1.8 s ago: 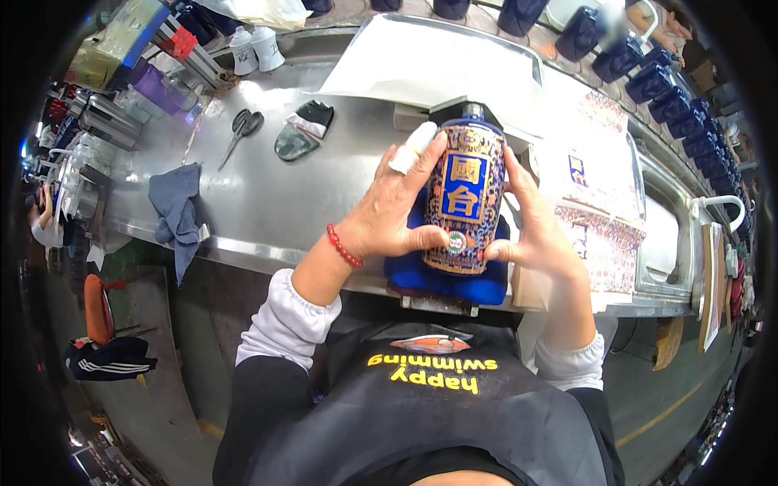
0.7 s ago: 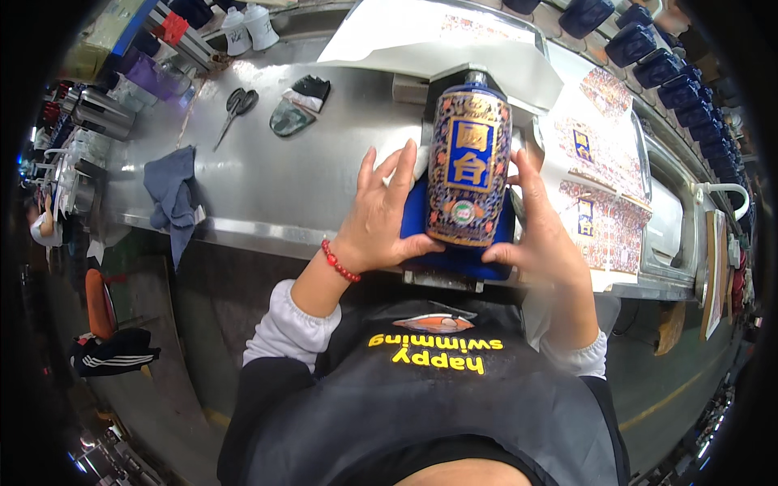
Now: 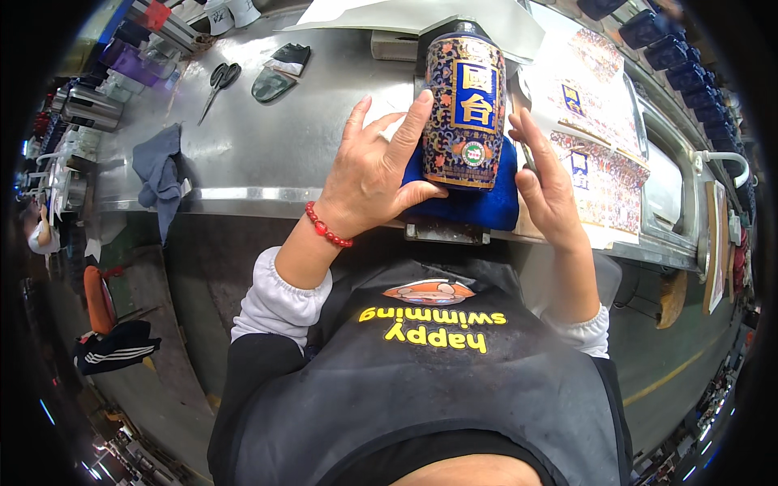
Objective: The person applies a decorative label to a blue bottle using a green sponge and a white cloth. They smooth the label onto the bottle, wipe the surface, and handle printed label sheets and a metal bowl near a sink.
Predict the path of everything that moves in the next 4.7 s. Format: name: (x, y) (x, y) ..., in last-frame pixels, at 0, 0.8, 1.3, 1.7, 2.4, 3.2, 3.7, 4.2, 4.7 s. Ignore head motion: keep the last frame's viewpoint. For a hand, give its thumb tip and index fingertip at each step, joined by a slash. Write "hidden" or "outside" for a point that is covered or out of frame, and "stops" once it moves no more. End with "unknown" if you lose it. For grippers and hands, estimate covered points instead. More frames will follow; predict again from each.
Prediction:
flat green scraper: hidden hidden hidden hidden hidden (522, 109) (482, 63) (470, 133) (522, 169)
left hand: (446, 203)/(421, 92) (448, 178)/(431, 82) (456, 163)/(424, 61) (458, 157)/(428, 50) (448, 172)/(427, 50) (451, 174)/(429, 51) (373, 112)/(358, 90) (464, 197)/(442, 108) (438, 188)/(437, 112)
right hand: (501, 179)/(519, 113) (488, 185)/(503, 98) (481, 171)/(500, 76) (486, 183)/(502, 67) (486, 184)/(500, 64) (530, 121)/(530, 93) (471, 88)/(465, 76) (495, 141)/(487, 125) (539, 145)/(526, 140)

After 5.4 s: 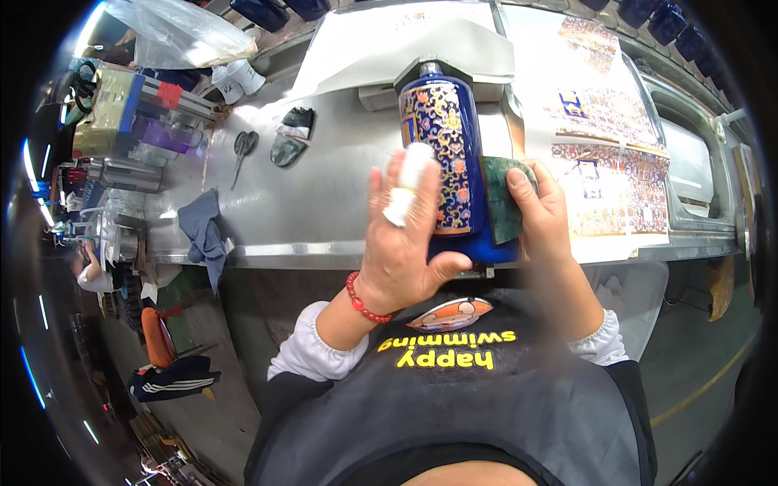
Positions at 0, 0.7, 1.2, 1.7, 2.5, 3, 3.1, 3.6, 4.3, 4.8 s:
blue bottle with ornate label: (441, 153) (449, 138) (452, 139) (439, 140) (439, 151) stops
flat green scraper: (506, 198) (501, 199) (502, 199) (512, 191) (467, 230) (514, 211) (514, 213) (508, 210) (507, 211) (487, 248)
left hand: (484, 273)/(450, 172) (497, 214)/(434, 110) (507, 217)/(446, 102) (501, 264)/(484, 175) (441, 224)/(388, 150) (437, 224)/(403, 154) (440, 224)/(404, 154) (441, 226)/(406, 153) (441, 215)/(405, 151) (444, 216)/(408, 151)
right hand: (513, 170)/(500, 172) (507, 174)/(500, 185) (507, 173)/(498, 184) (526, 161)/(515, 164) (493, 233)/(473, 223) (509, 224)/(503, 201) (510, 223)/(503, 201) (508, 221)/(504, 197) (506, 220)/(497, 199) (499, 252)/(486, 241)

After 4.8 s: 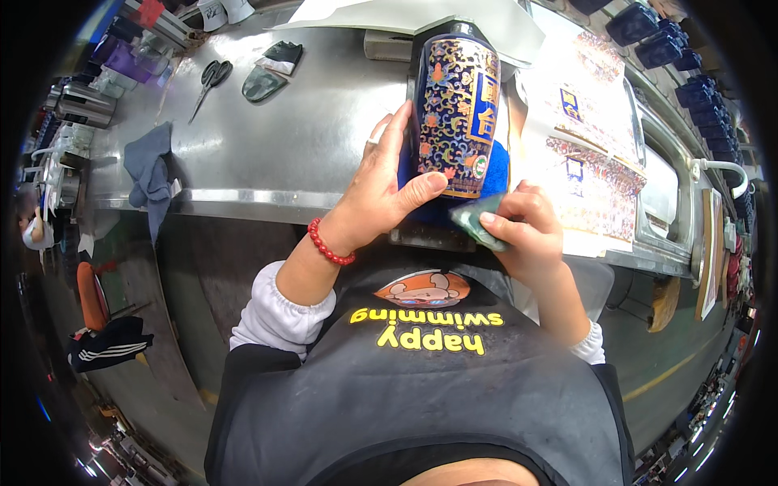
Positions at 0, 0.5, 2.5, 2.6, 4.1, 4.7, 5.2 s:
flat green scraper: (479, 221) (511, 188) stops
left hand: (446, 179)/(411, 106) (409, 196)/(403, 178) (421, 181)/(408, 165) (421, 181)/(408, 165) (417, 186)/(408, 169) (419, 186)/(409, 167) (421, 180)/(408, 165)
right hand: (487, 227)/(484, 214) (507, 190)/(513, 177) (516, 184)/(519, 164) stops

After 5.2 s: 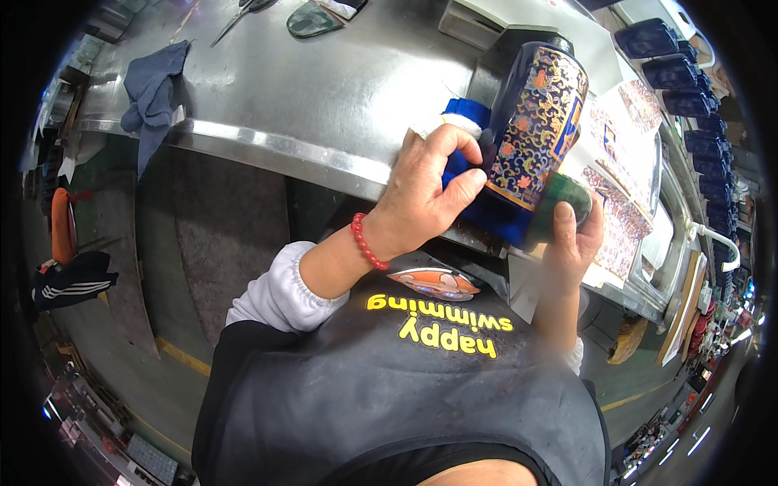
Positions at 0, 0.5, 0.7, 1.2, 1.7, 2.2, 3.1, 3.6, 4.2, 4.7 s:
flat green scraper: (558, 205) (558, 206) (559, 207) (561, 207) (563, 207) (584, 166) (592, 147) (597, 122) (502, 247) (497, 250)
left hand: (481, 176)/(470, 155) (478, 170)/(472, 148) (474, 186)/(479, 164) (453, 199)/(481, 187) (472, 218)/(491, 178) (543, 213)/(526, 91) (543, 136)/(521, 49) (529, 128)/(504, 43) (477, 232)/(489, 168) (475, 190)/(488, 114)
right hand: (560, 202)/(562, 187) (560, 202)/(562, 187) (561, 204)/(563, 188) (565, 206)/(565, 186) (562, 205)/(569, 189) (571, 179)/(592, 146) (583, 151)/(597, 141) (565, 152)/(573, 124) (518, 249)/(523, 232) (522, 244)/(526, 224)

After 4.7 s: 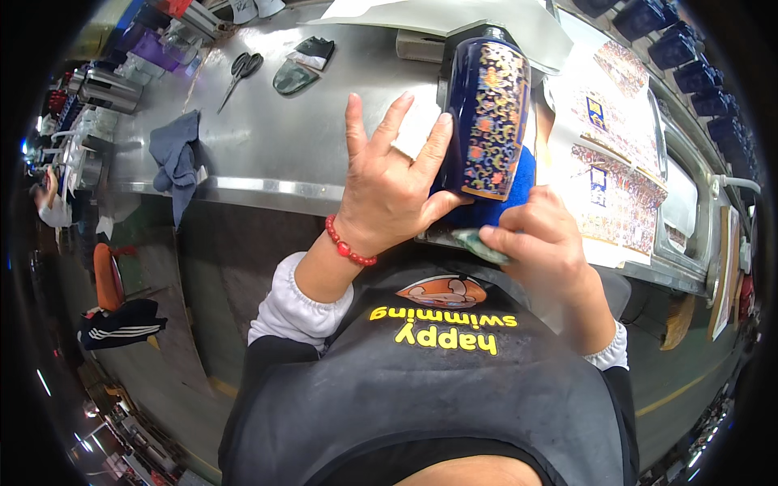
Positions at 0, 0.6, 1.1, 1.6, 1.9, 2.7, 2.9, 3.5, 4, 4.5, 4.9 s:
flat green scraper: (481, 244) (504, 214) (537, 166) (539, 123) (526, 102) (516, 72) (532, 79) (552, 117) (557, 66) (494, 201) (566, 171)
left hand: (457, 194)/(444, 121) (471, 197)/(458, 118) (484, 195)/(447, 110) (488, 213)/(446, 113) (482, 208)/(446, 112) (474, 210)/(448, 114) (480, 207)/(446, 116) (480, 204)/(444, 113) (476, 209)/(445, 91) (487, 133)/(504, 67) (476, 201)/(501, 134)
right hand: (510, 235)/(499, 212) (501, 236)/(497, 215) (540, 157)/(545, 117) (546, 117)/(552, 80) (533, 91)/(534, 61) (519, 60)/(519, 36) (535, 63)/(540, 40) (559, 111)/(557, 81) (546, 85)/(542, 57) (522, 216)/(506, 208) (576, 166)/(575, 146)

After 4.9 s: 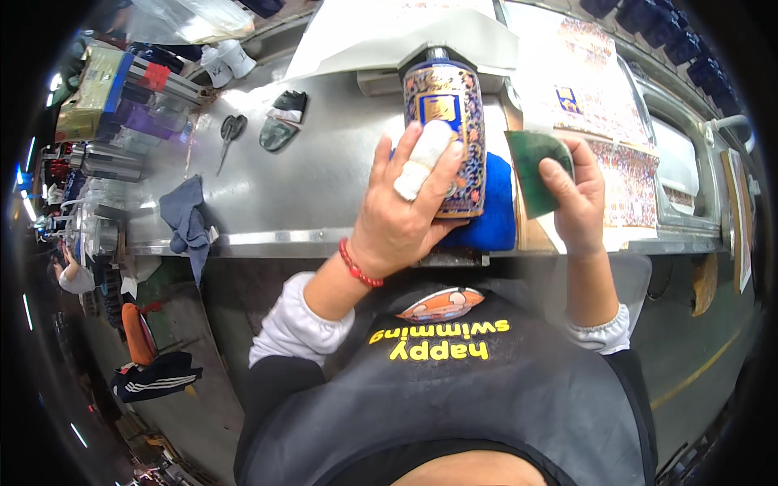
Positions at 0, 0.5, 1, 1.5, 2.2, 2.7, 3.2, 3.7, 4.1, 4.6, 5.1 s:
flat green scraper: (537, 170) (467, 100) (413, 101) (504, 147) (461, 185) (471, 218) (467, 200) (485, 196) (492, 227) (475, 191) (473, 149)
left hand: (458, 219)/(462, 153) (447, 221)/(478, 190) (451, 221)/(414, 153) (445, 210)/(461, 166) (436, 216)/(410, 143) (454, 211)/(410, 130) (449, 202)/(399, 123) (452, 208)/(388, 139) (452, 214)/(405, 142) stops
right hand: (545, 163)/(542, 142) (457, 88)/(447, 54) (427, 98)/(417, 74) (507, 134)/(501, 108) (468, 184)/(474, 151) (488, 248)/(471, 235) (483, 239)/(467, 225) (487, 232)/(468, 220) (509, 233)/(499, 226) (478, 203)/(484, 183) (483, 146)/(486, 117)

